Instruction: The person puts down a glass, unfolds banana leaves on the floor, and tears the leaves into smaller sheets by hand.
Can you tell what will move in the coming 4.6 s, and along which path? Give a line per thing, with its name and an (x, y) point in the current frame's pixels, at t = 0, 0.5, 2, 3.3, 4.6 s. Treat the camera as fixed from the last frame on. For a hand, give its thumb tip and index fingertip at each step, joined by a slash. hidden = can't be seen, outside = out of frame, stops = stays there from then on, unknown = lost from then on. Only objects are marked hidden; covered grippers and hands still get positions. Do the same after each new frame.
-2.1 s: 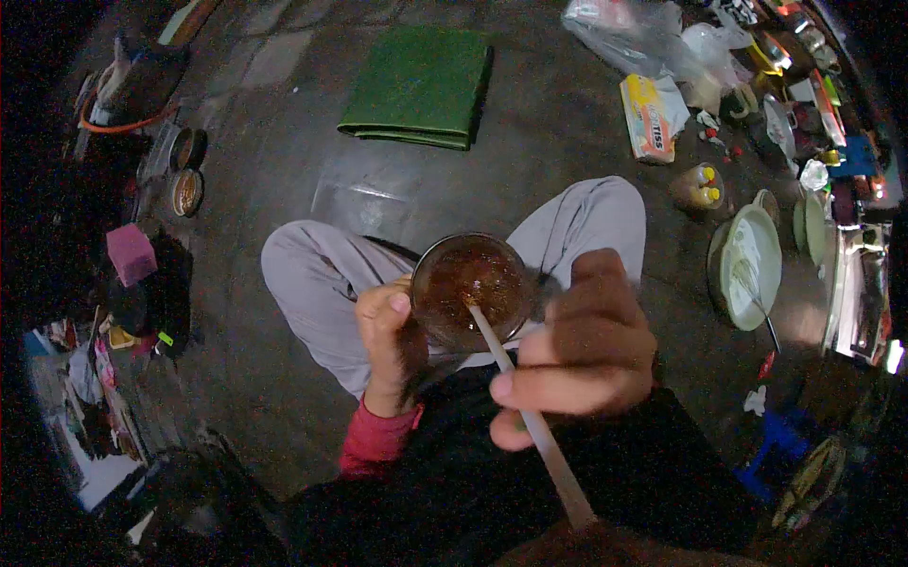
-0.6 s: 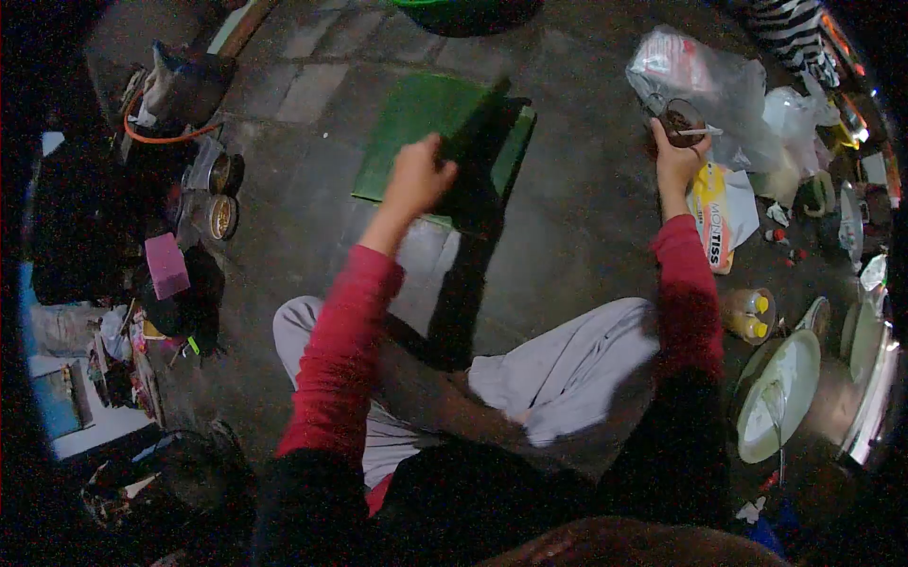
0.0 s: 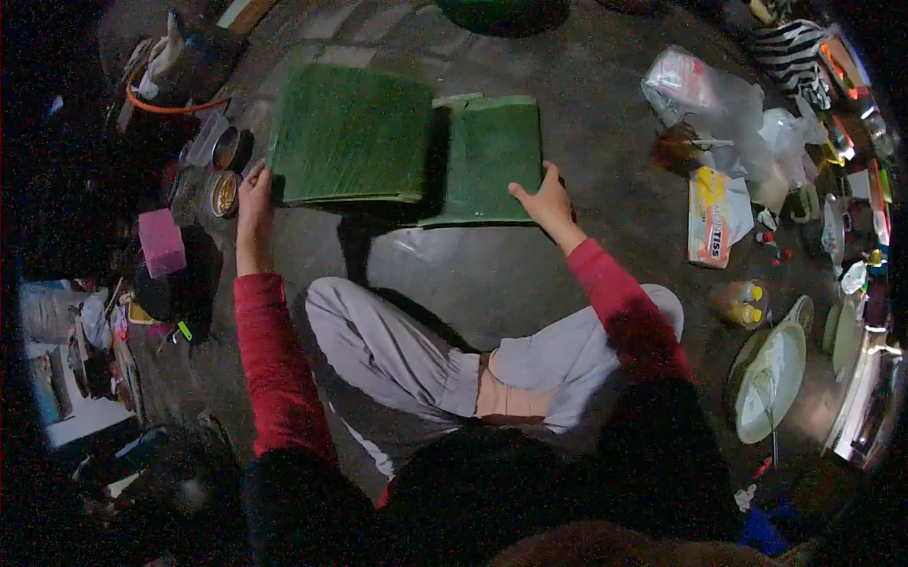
long banana leaves: (426, 156) (417, 173) (402, 212) (427, 207) (473, 232)
left hand: (268, 169)/(269, 159) (324, 220)/(305, 192) (213, 313)/(197, 290) (344, 268)/(335, 240) (285, 263)/(280, 260)
right hand: (512, 189)/(549, 166) (481, 190)/(505, 155) (656, 180)/(668, 159) (640, 163)/(656, 147) (452, 193)/(443, 170)

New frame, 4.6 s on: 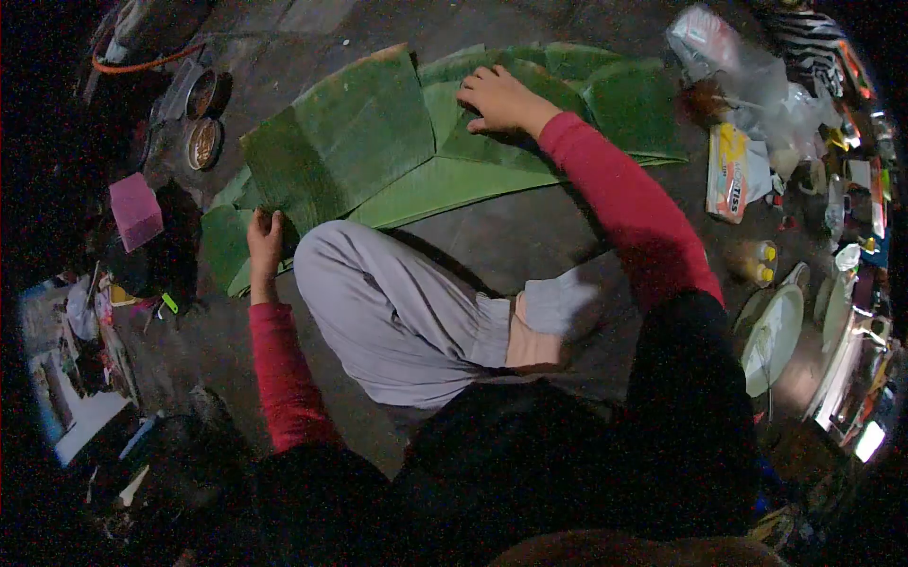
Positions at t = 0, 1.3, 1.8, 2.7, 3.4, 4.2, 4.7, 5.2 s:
rounded banana leaf piece: (518, 120) (591, 136) (593, 150) (602, 166) (602, 154) stops
square brown-edged banana leaf sheet: (348, 135) (415, 88) (418, 90) (416, 92) (420, 91) (416, 99) (412, 99) (400, 113)
left hand: (277, 210)/(270, 207) (507, 99)/(502, 69) (510, 108)/(502, 77) (511, 109)/(504, 76) (537, 116)/(534, 100) (523, 127)/(520, 122) (510, 133)/(510, 127) (486, 161)/(486, 155)
right hand: (473, 123)/(462, 97) (536, 104)/(553, 91) (524, 119)/(533, 114) (545, 99)/(560, 97) (550, 98)/(564, 81) (546, 100)/(569, 77) stops

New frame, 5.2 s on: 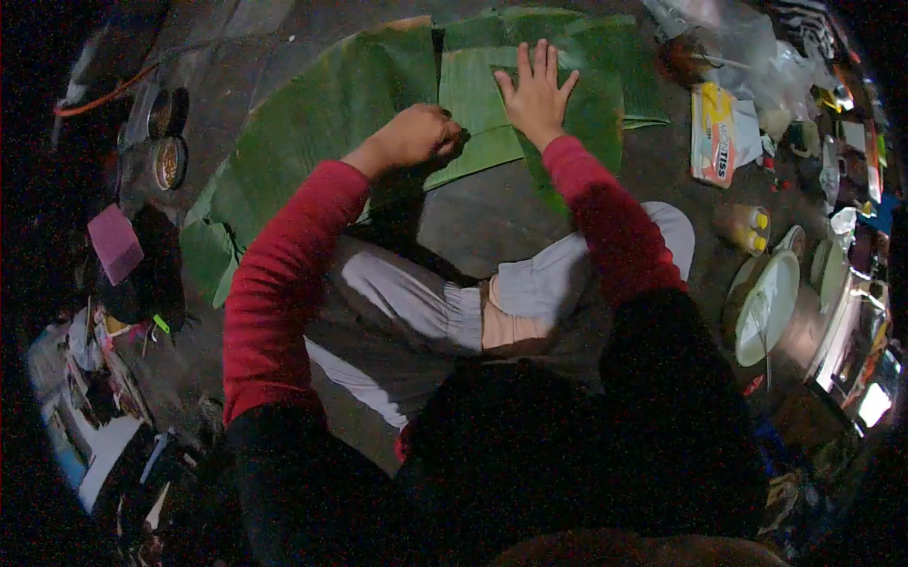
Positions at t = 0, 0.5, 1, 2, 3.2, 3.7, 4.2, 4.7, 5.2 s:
rounded banana leaf piece: (575, 128) (566, 126) (502, 112) (493, 104) (479, 116) (491, 109) (558, 85) (567, 90) (567, 90)
square brown-edged banana leaf sheet: (348, 106) (343, 109) (316, 93) (294, 92) (230, 144) (245, 123) (263, 95) (352, 101) (447, 28)
tapered banana leaf piece: (252, 185) (253, 191) (255, 196) hidden hidden hidden hidden (239, 197) (292, 134)
left hand: (444, 143)/(443, 138) (475, 129)/(466, 122) (431, 83)/(417, 87) (411, 95)/(400, 98) (275, 161)/(265, 167) (292, 150)/(282, 156) (369, 93)/(349, 104) (514, 80)/(497, 75) (331, 95)/(339, 72)
right hand: (498, 73)/(526, 45) (528, 84)/(531, 65) (467, 78)/(491, 52) (454, 71)/(482, 47) (456, 70)/(479, 49) (457, 160)/(470, 155) (609, 61)/(624, 46) (471, 114)/(476, 85) (562, 35)/(554, 35)

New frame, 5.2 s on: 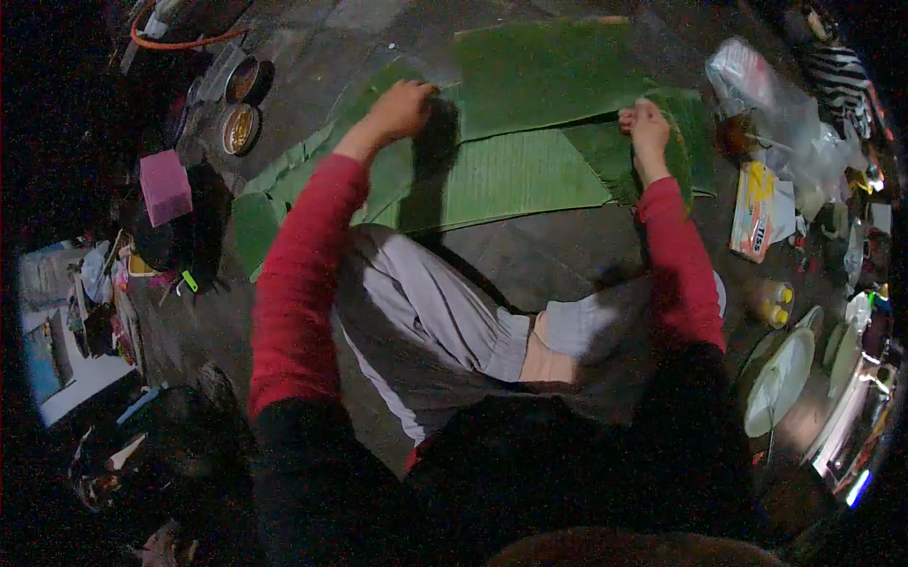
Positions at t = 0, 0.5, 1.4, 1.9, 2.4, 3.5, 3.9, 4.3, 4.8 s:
square brown-edged banana leaf sheet: (542, 74) (544, 54) (571, 24) (587, 46) (597, 56) (585, 74) (579, 134) (563, 109) (563, 111)
tapered banana leaf piece: (383, 135) (406, 126) (470, 89) hidden hidden (489, 120) (480, 124) (487, 137) (475, 139)
left hand: (425, 109)/(436, 90) (359, 138)/(341, 121) (543, 97)/(559, 76) unknown
right hand: (639, 100)/(632, 99) (496, 119)/(491, 126) (563, 68)/(582, 75) (575, 86)/(589, 93) (594, 116)/(604, 126) (597, 158)/(603, 156) (647, 206)/(647, 199) (607, 200)/(607, 186) (615, 241)/(613, 237)

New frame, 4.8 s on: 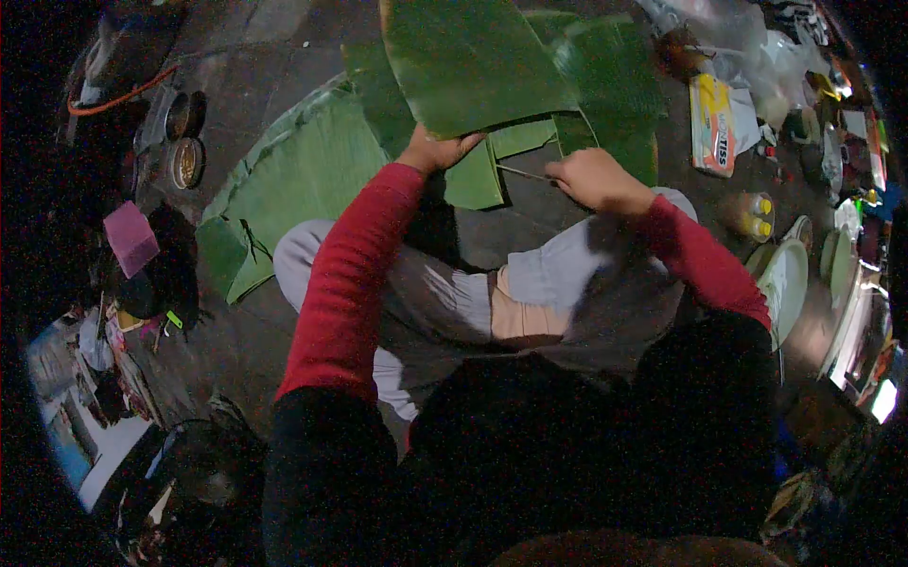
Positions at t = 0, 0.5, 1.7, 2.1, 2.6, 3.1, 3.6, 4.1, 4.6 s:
square brown-edged banana leaf sheet: (468, 60) (499, 75) (510, 29) (494, 6) (512, 31) (512, 31) (512, 31) (558, 58) (427, 82)
tapered banana leaf piece: (390, 111) (392, 102) (330, 79) (374, 81) (423, 85) (430, 95) (431, 100) (466, 206) (466, 206)
left hand: (485, 137)/(486, 113) (480, 135)/(489, 119) outside (433, 192)/(427, 163) (470, 130)/(470, 95) (483, 159)/(483, 117) (483, 159)/(484, 118) (493, 101)/(472, 87) (377, 94)/(372, 100)
right hand: (558, 178)/(557, 175) (624, 209)/(620, 205) outside (528, 100)/(527, 87) (518, 136)/(522, 128) (531, 156)/(538, 146) (574, 219)/(584, 219) (601, 318)/(596, 316) (544, 204)/(559, 200)

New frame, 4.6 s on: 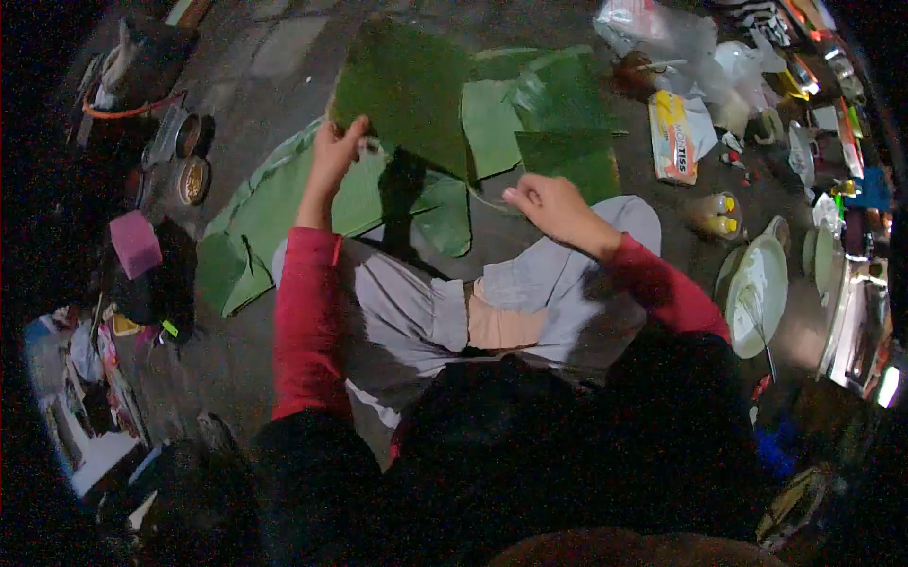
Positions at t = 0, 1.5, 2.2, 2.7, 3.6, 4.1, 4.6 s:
square brown-edged banana leaf sheet: (402, 96) (393, 121) (392, 122) (393, 117) (395, 116) (397, 108) hidden
left hand: (368, 120)/(364, 126) (461, 147)/(451, 116) (461, 147)/(451, 116) (453, 107)/(445, 84) (450, 105)/(444, 80) (439, 82)/(434, 63) unknown
right hand: (507, 208)/(522, 207) (494, 183)/(496, 183) (532, 151)/(536, 152) (482, 157)/(491, 137) (507, 138)/(511, 136) (489, 111)/(496, 101) (481, 103)/(487, 101)

